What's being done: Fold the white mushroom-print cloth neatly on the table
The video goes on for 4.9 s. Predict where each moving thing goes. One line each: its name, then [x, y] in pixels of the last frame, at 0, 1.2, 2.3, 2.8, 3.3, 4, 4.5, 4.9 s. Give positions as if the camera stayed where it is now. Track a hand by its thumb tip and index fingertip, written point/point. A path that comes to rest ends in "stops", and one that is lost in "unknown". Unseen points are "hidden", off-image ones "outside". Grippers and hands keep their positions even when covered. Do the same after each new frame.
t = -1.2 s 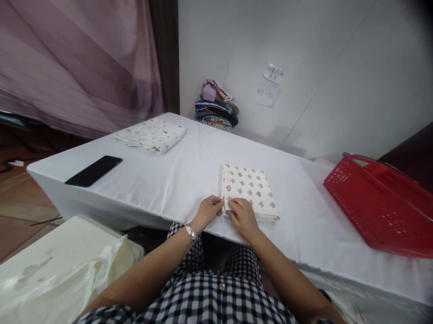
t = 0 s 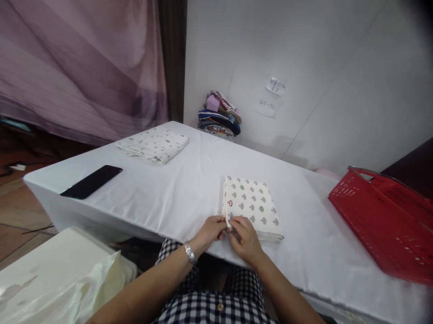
white mushroom-print cloth: [251, 207] [251, 204] [252, 207] [249, 205] [251, 206] [257, 199] stops
left hand: [227, 226]/[228, 227] [231, 216]/[223, 225] [240, 213]/[240, 204] [239, 215]/[240, 203] [239, 214]/[239, 204] [229, 206]/[235, 194] [226, 191]/[230, 186] [229, 208]/[232, 200]
right hand: [232, 232]/[227, 223] [232, 229]/[232, 217] [236, 244]/[225, 230] [253, 204]/[255, 196] [268, 210]/[272, 203] [248, 224]/[247, 210] [265, 235]/[258, 223] [280, 234]/[273, 222]

